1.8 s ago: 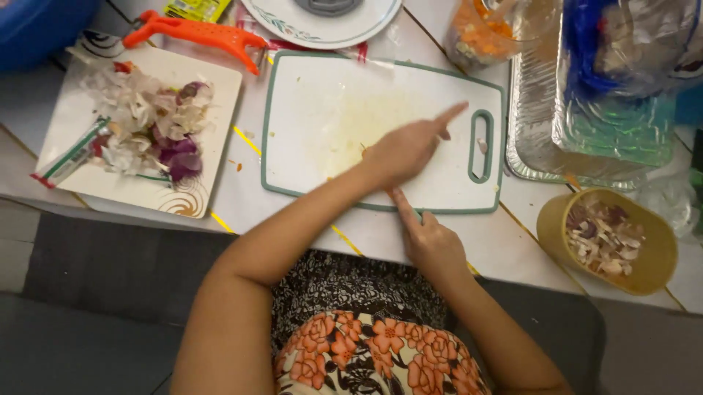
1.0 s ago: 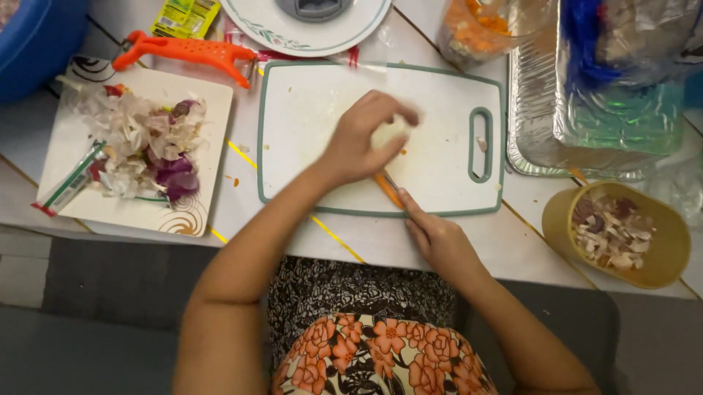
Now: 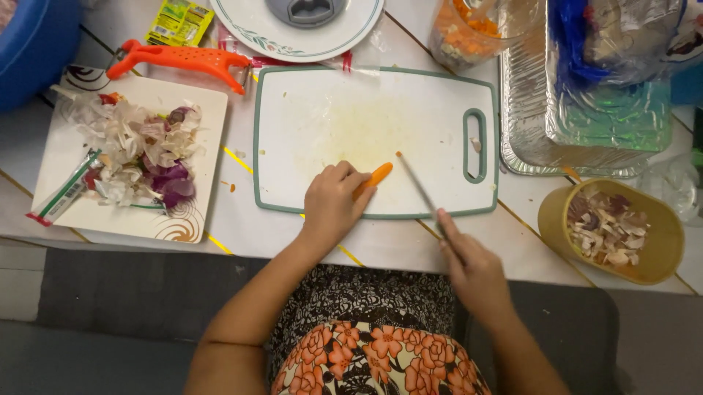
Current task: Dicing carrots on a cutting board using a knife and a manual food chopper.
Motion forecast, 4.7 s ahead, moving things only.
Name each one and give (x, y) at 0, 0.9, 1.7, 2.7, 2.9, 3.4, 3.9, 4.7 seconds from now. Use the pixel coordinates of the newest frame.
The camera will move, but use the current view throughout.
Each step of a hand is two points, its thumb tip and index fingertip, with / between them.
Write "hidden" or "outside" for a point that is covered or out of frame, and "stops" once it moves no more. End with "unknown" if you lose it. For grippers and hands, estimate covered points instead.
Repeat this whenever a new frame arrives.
green-handled knife: (428, 203) (403, 205) (393, 204) (388, 192) (384, 206) (377, 193) (367, 188) (371, 174)
left hand: (371, 191)/(367, 181) (370, 187)/(363, 179) (365, 190)/(360, 185) (357, 187)/(353, 180) (353, 191)/(350, 181) (353, 194)/(346, 184) (350, 193)/(345, 188) (344, 191)/(352, 183)
right hand: (443, 246)/(441, 211) (420, 242)/(409, 209) (411, 242)/(398, 210) (404, 229)/(392, 195) (403, 244)/(390, 211) (396, 232)/(381, 198) (386, 228)/(371, 194) (387, 212)/(379, 178)

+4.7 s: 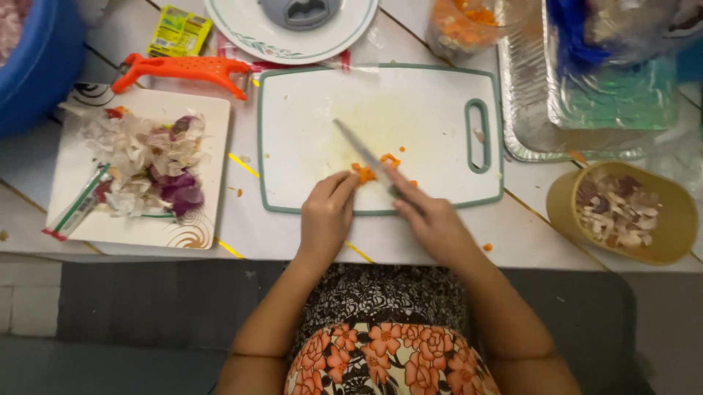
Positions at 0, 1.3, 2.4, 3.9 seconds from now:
green-handled knife: (377, 168) (459, 204) (467, 173) (537, 145)
bunch of thin carrot pieces: (369, 171) (367, 164) (378, 153) outside
left hand: (350, 187)/(357, 178) (376, 189)/(350, 144) (388, 157)/(389, 161) outside
right hand: (395, 205)/(385, 171) (466, 245)/(468, 206) (472, 215)/(475, 179) (523, 177)/(544, 149)

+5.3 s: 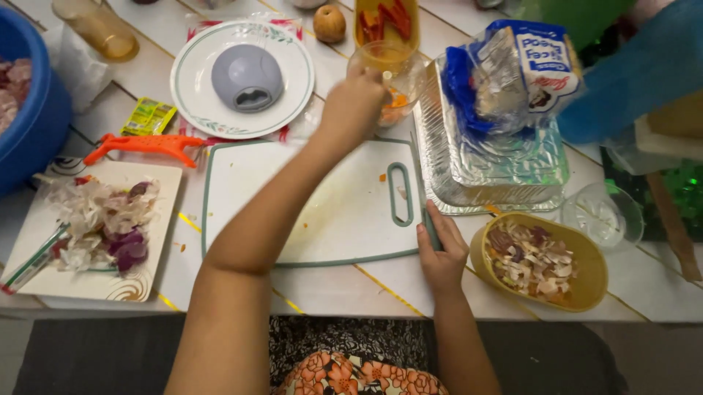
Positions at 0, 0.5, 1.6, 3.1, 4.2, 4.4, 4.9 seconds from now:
green-handled knife: (424, 205) (422, 207) (430, 209) (334, 193) stops
left hand: (368, 107)/(386, 100) (375, 184)/(381, 181) (243, 241)/(246, 227) (246, 196)/(253, 191) (213, 172)/(223, 161) stops
right hand: (421, 226)/(432, 204) (420, 227)/(428, 203) (420, 231)/(429, 213) (405, 48)/(398, 17) (363, 34)/(370, 7) (370, 5)/outside (357, 38)/(369, 23)

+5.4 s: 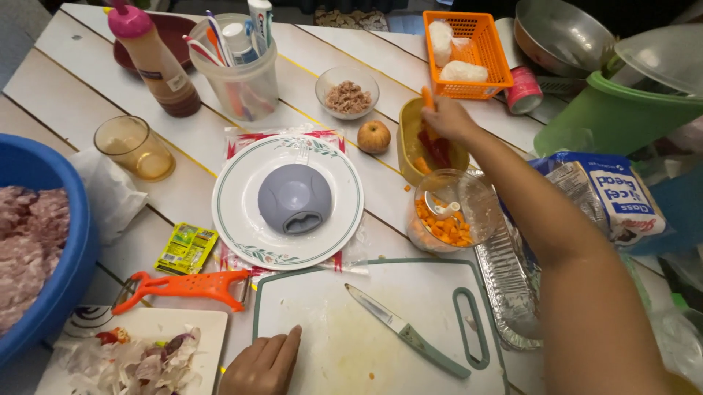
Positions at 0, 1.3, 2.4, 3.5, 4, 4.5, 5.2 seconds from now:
bunch of thick carrot sticks: (428, 102) (437, 105) (431, 149) (434, 111) (437, 125) (426, 130) (432, 103)
bunch of red pepper slices: (436, 147) (436, 147) (436, 147) (436, 147) (436, 147) (428, 150) (429, 118)
left hand: (288, 343)/(295, 326) (301, 354)/(297, 328) (294, 344)/(299, 334) stops
right hand: (425, 110)/(428, 116) (438, 121)/(435, 117) (434, 161)/(436, 156) (438, 127)/(436, 118) (440, 144)/(450, 136) (439, 140)/(428, 132) (440, 108)/(449, 108)

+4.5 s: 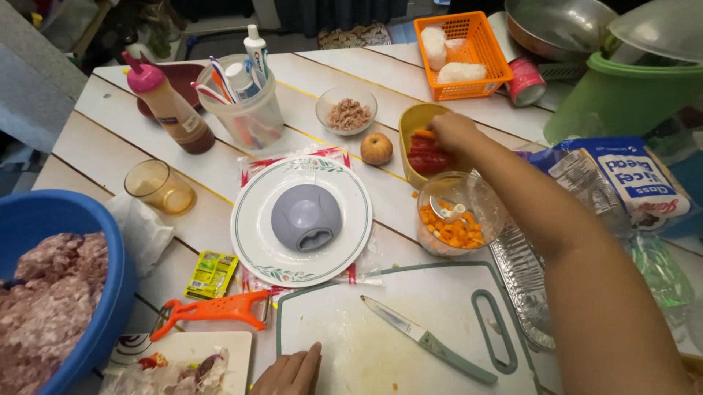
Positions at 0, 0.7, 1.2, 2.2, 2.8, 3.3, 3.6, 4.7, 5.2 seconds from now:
bunch of thick carrot sticks: (426, 134) (427, 107) (428, 109) (433, 111) (427, 123) (435, 119) (431, 149) (449, 95) (429, 134)
bunch of red pepper slices: (427, 155) (415, 127) (408, 114) (425, 122) (430, 137) (436, 136) (430, 156) (420, 114) (406, 148)
right hand: (441, 143)/(429, 136) (436, 112)/(446, 110) (430, 105)/(443, 101) (424, 122)/(444, 108) (430, 141)/(429, 122) (432, 138)/(433, 127) (439, 168)/(437, 157) (445, 109)/(436, 94) (434, 152)/(439, 144)

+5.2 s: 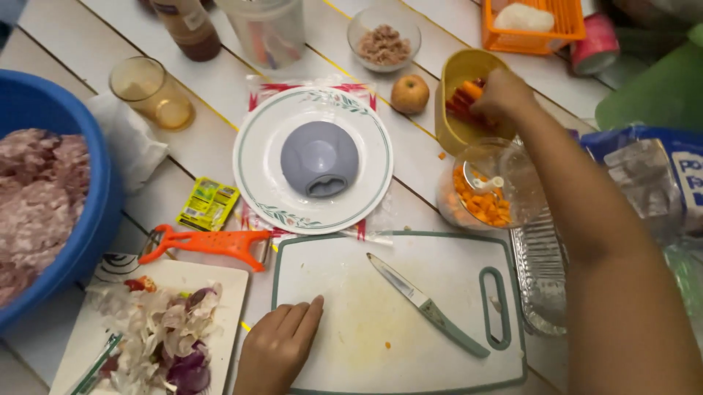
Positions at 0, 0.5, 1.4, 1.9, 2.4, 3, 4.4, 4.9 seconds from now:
bunch of thick carrot sticks: (473, 91) (508, 70) (515, 63) (520, 63) (511, 42) (243, 106) (337, 154) (303, 159)
bunch of red pepper slices: (466, 104) (484, 77) (489, 68) (491, 69) (491, 62) (249, 123) (276, 146) (276, 146)
gray domed chopper lid: (320, 159) (320, 159) (320, 159) (320, 159) (320, 159) (320, 159) (343, 153) (312, 140)
left hand: (306, 308)/(317, 299) (308, 312)/(318, 300) (313, 311)/(321, 298) (315, 311)/(323, 296) (304, 313)/(317, 299) (301, 322)/(307, 316) (302, 321)/(317, 310) (298, 324)/(316, 314)
right hand: (474, 113)/(482, 106) (491, 82)/(496, 73) (499, 77)/(505, 68) (502, 74)/(508, 65) (510, 64)/(520, 50) (257, 121)/(249, 103) (361, 161)/(351, 151) (307, 196)/(294, 165)

